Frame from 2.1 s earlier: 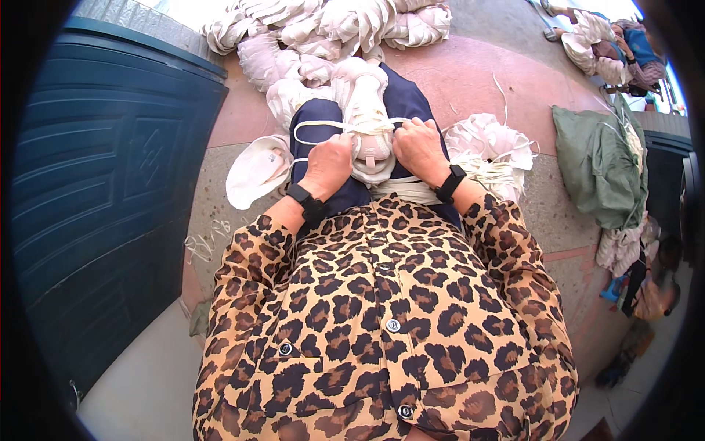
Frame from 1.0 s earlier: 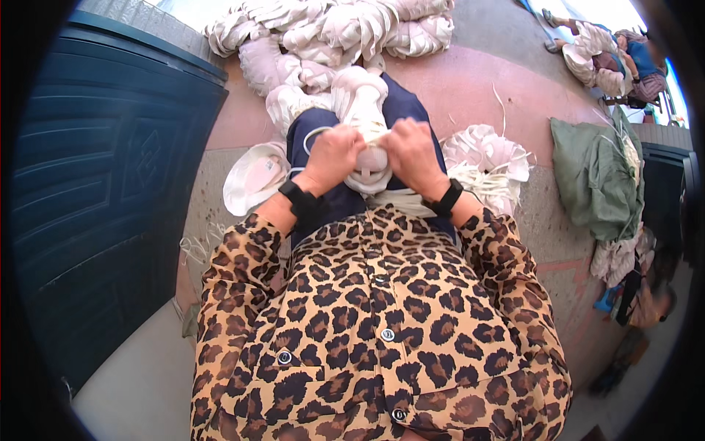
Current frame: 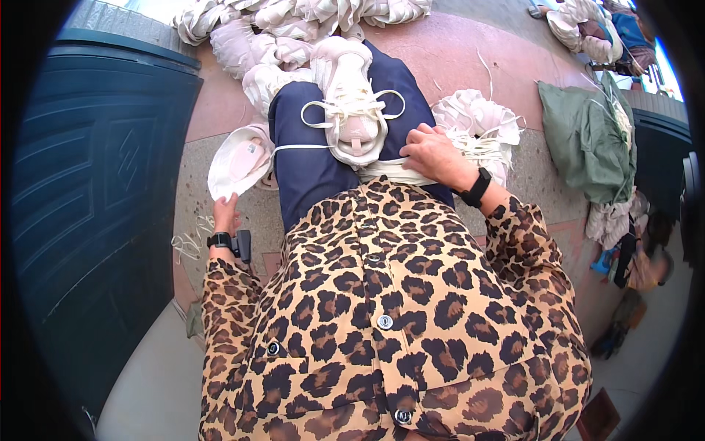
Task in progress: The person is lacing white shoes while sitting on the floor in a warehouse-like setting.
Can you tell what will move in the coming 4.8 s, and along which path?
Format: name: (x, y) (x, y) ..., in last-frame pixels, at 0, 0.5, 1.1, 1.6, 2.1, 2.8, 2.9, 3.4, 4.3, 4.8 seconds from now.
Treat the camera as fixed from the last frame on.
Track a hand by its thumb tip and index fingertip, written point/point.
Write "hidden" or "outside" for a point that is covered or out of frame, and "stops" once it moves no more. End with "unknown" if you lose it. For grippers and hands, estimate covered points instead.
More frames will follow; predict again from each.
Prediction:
white and pink shoe upper: hidden hidden (241, 168) (268, 112) (276, 111) (351, 105) (345, 101) (345, 104) stops
white shoe upper with white insole: (239, 161) (241, 152) (216, 144) (196, 174) (240, 153) (241, 160) stops
left hand: (235, 192)/(222, 194) (219, 181)/(224, 187) (184, 159)/(180, 151) (229, 131)/(213, 115) (271, 140)/(278, 139) (308, 127)/(309, 120) (299, 126)/(300, 117) (307, 154)/(305, 135) (360, 172)/(362, 151) (361, 175)/(361, 153)
right hand: (407, 162)/(410, 159) (413, 163)/(416, 159) (446, 117)/(432, 104) (275, 175)/(277, 151) (293, 148)/(296, 139) (383, 100)/(377, 98) (371, 96)/(365, 94) (371, 90)/(365, 92) (372, 133)/(385, 126) (376, 133)/(381, 128)

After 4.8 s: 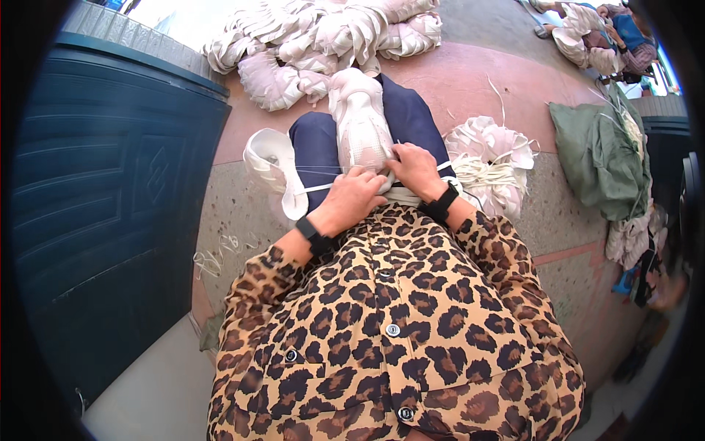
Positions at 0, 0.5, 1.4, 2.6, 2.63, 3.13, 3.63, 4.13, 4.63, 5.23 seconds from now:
white and pink shoe upper: (361, 135) (371, 140) (363, 153) stops
white shoelace: hidden (406, 124) (362, 133) (347, 126) (343, 126) (352, 139) (360, 122) (373, 131) (368, 128) (358, 136)
left hand: (378, 199)/(378, 178) (283, 196)/(283, 190) (357, 135)/(352, 134) (267, 126)/(262, 128) (220, 126)/(218, 128) (89, 294)/(95, 294) (118, 173)/(117, 164) (368, 133)/(371, 136) (366, 130)/(371, 132) (337, 151)/(339, 158)
right hand: (392, 159)/(397, 155) (409, 130)/(404, 121) (373, 132)/(376, 132) (384, 137)/(387, 128) (398, 138)/(400, 132) (593, 152)/(588, 144) (583, 109)/(576, 103) (387, 137)/(386, 139) (379, 134)/(380, 132) (375, 142)/(387, 135)

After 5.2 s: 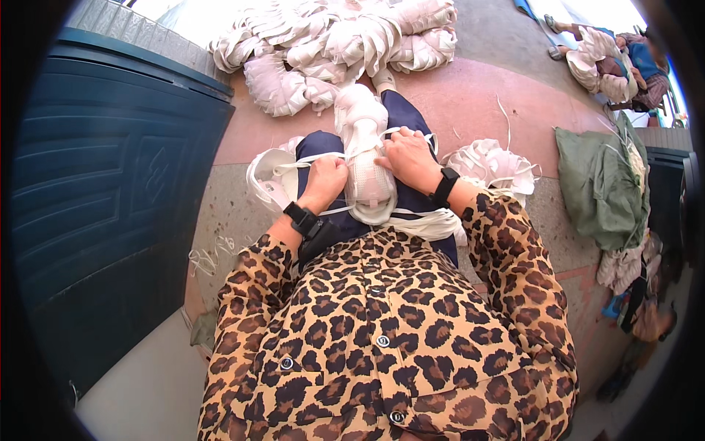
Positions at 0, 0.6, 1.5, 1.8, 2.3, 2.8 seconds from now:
left hand: (344, 164)/(345, 170) (346, 153)/(345, 153) (359, 162)/(346, 158) (357, 164)/(350, 159) (349, 163)/(354, 156) (363, 172)/(365, 161)
right hand: (381, 159)/(393, 152) (391, 156)/(386, 149) (384, 157)/(379, 153) (361, 168)/(362, 164) (364, 159)/(371, 160) (381, 177)/(388, 176)

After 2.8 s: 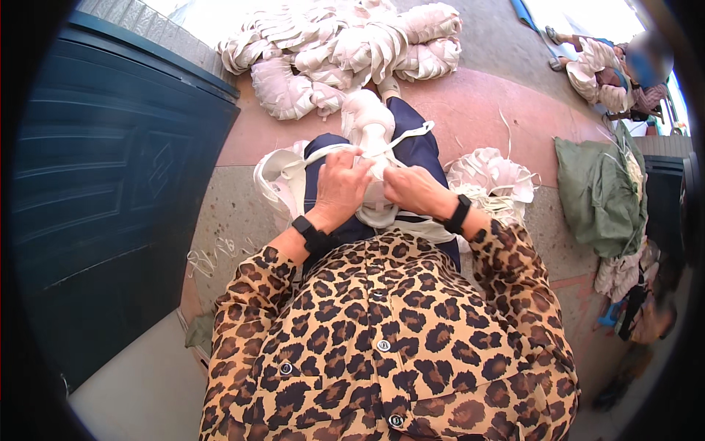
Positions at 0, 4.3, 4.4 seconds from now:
white shoelace: (374, 153) (397, 140) (409, 146)
left hand: (369, 175)/(371, 164) (359, 150)/(356, 150) (356, 150)/(353, 148)

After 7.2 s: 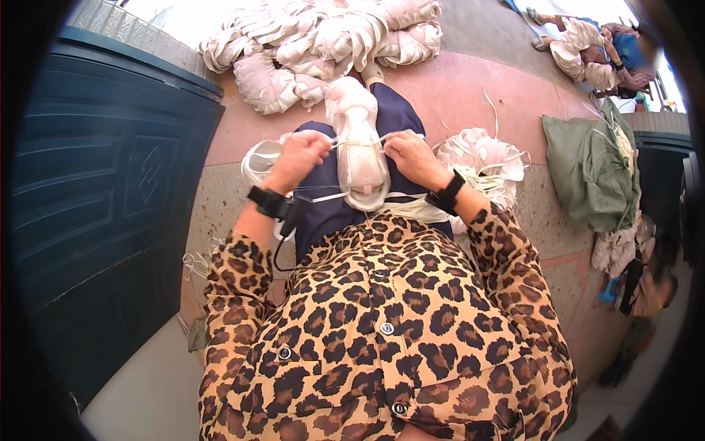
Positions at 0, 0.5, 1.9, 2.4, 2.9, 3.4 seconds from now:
white shoelace: (359, 143) (358, 139) (368, 140) (376, 132) (404, 122) (376, 136)
left hand: (325, 141)/(330, 146) (335, 149)/(332, 151) (353, 148)/(348, 140) (381, 123)/(377, 106) (394, 124)/(385, 108) (341, 135)/(341, 115)
right hand: (389, 149)/(389, 151) (385, 138)/(385, 138) (388, 147)/(385, 143) (381, 151)/(378, 147) (592, 83)/(593, 80) (432, 103)/(423, 109)

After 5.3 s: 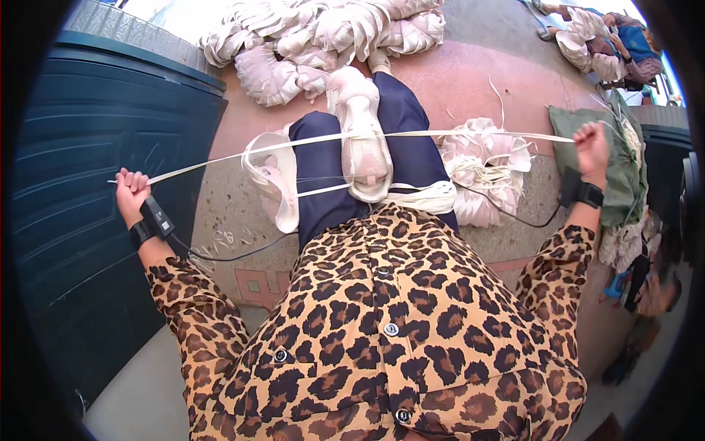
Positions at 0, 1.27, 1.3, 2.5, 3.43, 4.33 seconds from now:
white shoelace: (363, 135) (357, 136) (357, 135) (373, 130) (394, 131) (363, 133)
left hand: (117, 170)/(125, 168) (336, 147)/(335, 150) (336, 147)/(334, 149) (366, 130)/(358, 130) (351, 115)/(354, 104) (334, 127)/(332, 115)
right hand: (595, 119)/(593, 131) (384, 144)/(385, 142) (383, 144)/(384, 142) (387, 147)/(388, 144) (635, 79)/(624, 67) (471, 86)/(464, 104)

